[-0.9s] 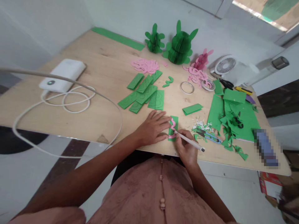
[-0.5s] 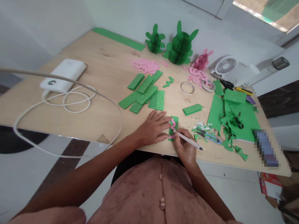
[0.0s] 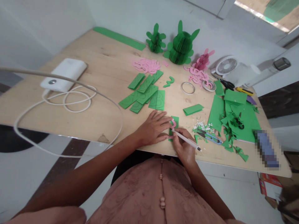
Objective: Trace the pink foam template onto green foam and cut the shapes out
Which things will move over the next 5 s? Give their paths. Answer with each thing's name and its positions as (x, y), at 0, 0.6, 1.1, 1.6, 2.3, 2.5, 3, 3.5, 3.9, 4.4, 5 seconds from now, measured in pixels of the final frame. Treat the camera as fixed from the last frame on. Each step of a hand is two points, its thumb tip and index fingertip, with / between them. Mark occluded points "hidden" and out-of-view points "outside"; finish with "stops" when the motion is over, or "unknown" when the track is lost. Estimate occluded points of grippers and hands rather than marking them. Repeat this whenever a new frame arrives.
white marker pen: (187, 140) (192, 143) stops
right hand: (175, 134)/(173, 132) (178, 136)/(177, 134) (180, 138)/(179, 137) (180, 136)/(178, 136) (180, 137)/(179, 137) (180, 137)/(179, 137) stops

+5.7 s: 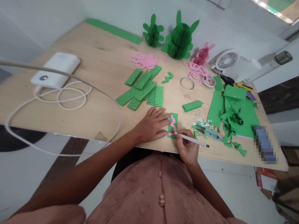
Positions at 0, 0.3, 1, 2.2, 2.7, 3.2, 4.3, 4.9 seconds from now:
white marker pen: (193, 141) (192, 140) (192, 139) (194, 135) (192, 131) stops
right hand: (178, 134)/(177, 135) (178, 134)/(177, 136) (177, 134)/(176, 135) (179, 131)/(177, 129) (176, 132)/(175, 133) stops

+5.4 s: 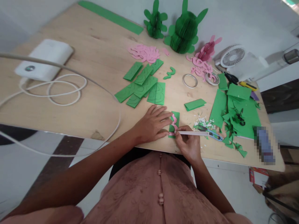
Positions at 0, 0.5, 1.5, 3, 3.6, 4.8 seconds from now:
white marker pen: (193, 133) (194, 133) (196, 133) (191, 135) (199, 145) (190, 150)
right hand: (177, 132)/(176, 133) (178, 132)/(176, 133) (179, 131)/(178, 132) (174, 133)/(173, 133) (185, 136)/(182, 131) (186, 139)/(184, 131)

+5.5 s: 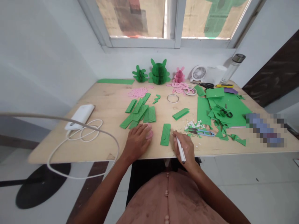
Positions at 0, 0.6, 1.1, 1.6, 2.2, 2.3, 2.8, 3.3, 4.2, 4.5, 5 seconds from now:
white marker pen: (180, 149) (178, 149) (174, 149) (175, 148) (173, 149) (173, 149) (173, 150) (172, 150) (183, 153) (183, 152) (187, 149)
plain folded green strip: (180, 114) (180, 114) (180, 114) (180, 114) (180, 114) (180, 114) (180, 114) (180, 114) (180, 114) (179, 114) (168, 125)
left hand: (150, 139)/(153, 130) (159, 149)/(163, 144) (159, 150)/(164, 145) (157, 149)/(164, 143) (157, 148)/(160, 146) (157, 148)/(160, 146) (157, 148)/(162, 141) (158, 148)/(162, 141) (175, 120)/(175, 118) (172, 114)/(172, 116) (160, 137)/(161, 139)
right hand: (176, 140)/(172, 134) (175, 140)/(171, 134) (171, 141)/(165, 134) (172, 141)/(167, 134) (171, 144)/(166, 136) (171, 144)/(166, 136) (170, 144)/(165, 134) (168, 143)/(164, 134) (180, 142)/(179, 132) (181, 142)/(179, 132) (181, 139)/(182, 128)

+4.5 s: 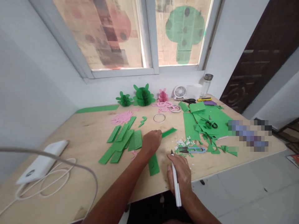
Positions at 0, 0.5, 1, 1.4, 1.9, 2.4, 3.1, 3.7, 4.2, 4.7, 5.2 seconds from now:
white marker pen: (176, 182) (180, 176) (171, 181) (176, 179) (170, 189) (177, 176) (164, 175) (167, 175) (169, 180) (164, 185) (163, 186)
plain folded green strip: (167, 133) (155, 150) (158, 157) (156, 160) (150, 166) (163, 159) (160, 159) (161, 160) (159, 161) stops
left hand: (159, 135)/(160, 137) (147, 168)/(148, 170) (157, 177)/(159, 181) (152, 178)/(151, 169) (150, 171)/(142, 163) (142, 180)/(147, 174) (150, 174)/(153, 170) (151, 179)/(156, 169) (159, 178)/(160, 167) (149, 177)/(153, 168) (132, 170)/(133, 172)
right hand: (172, 167)/(167, 156) (171, 164)/(171, 151) (160, 171)/(162, 158) (161, 169)/(163, 159) (155, 177)/(156, 165) (166, 165)/(165, 156) (162, 164)/(159, 158) (162, 164)/(161, 156) (162, 169)/(161, 160) (158, 173)/(152, 165) (158, 174)/(152, 167)

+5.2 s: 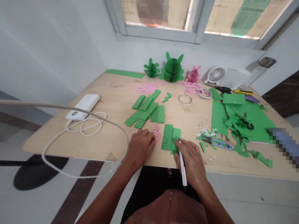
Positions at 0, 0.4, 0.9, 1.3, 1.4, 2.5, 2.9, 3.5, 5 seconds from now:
white marker pen: (182, 166) (183, 165) (193, 166) (197, 169) (197, 168) (188, 160) (182, 161) (181, 159) (180, 159)
pink wavy foam template: (156, 132) (158, 134) (173, 141) (180, 145) (180, 144) (178, 141) (176, 139) stops
green strip with traced outline: (167, 137) (167, 137) (167, 137) (167, 137) (168, 133) (155, 129) stops
left hand: (153, 140)/(154, 142) (153, 144)/(154, 144) (170, 152)/(173, 153) (174, 150)/(176, 151) (173, 149)/(174, 144) (171, 156)/(177, 148) (171, 153)/(176, 146) (170, 152)/(175, 146) (170, 143)/(174, 141)
right hand: (178, 153)/(173, 144) (178, 153)/(174, 143) (185, 152)/(184, 144) (185, 151)/(186, 147) (185, 150)/(186, 145) (183, 148)/(182, 140) (178, 151)/(174, 140) stops

